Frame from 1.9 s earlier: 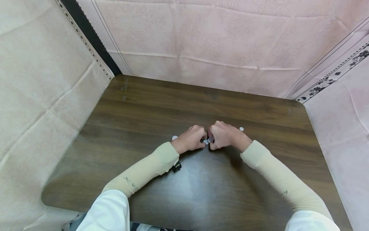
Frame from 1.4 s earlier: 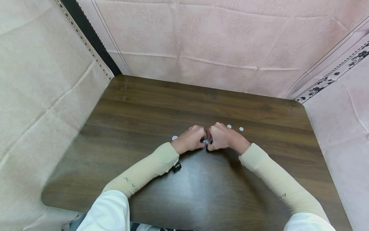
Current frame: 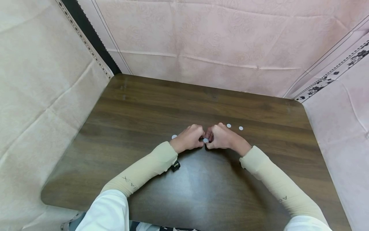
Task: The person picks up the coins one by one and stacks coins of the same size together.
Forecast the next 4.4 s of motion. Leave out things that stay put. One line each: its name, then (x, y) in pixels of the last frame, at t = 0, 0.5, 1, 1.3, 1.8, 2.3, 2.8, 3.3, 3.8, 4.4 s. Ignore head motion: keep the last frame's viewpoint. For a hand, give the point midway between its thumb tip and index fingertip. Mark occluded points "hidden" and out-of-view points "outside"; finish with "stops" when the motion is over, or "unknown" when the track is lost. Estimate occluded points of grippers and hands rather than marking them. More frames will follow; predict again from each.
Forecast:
right hand: (206, 142) (207, 143) (207, 143) (207, 143) (210, 141) (222, 133) (229, 128) stops

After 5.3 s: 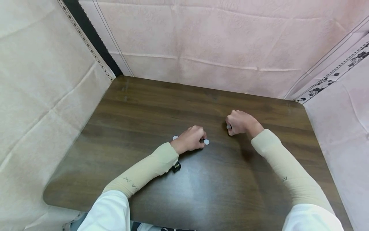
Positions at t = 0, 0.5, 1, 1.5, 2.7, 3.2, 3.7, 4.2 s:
small silver coin: (229, 127) (230, 129) (228, 133) (225, 138) (221, 143) stops
left hand: (203, 143) (203, 144) (202, 144) (202, 143) (203, 143) (210, 143) (214, 145) (215, 145)
right hand: (232, 128) (231, 131) (230, 135) (228, 140) (225, 145) (224, 146) stops

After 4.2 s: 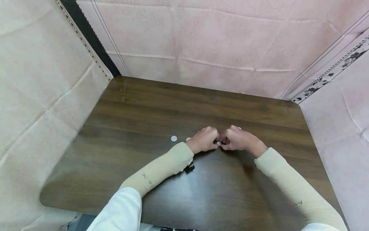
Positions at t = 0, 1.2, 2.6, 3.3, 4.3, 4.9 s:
small silver coin: (239, 128) hidden (239, 129) (238, 129) (231, 136) (223, 141)
right hand: (220, 145) (236, 131) (239, 130) (241, 131) (232, 137) (225, 142)

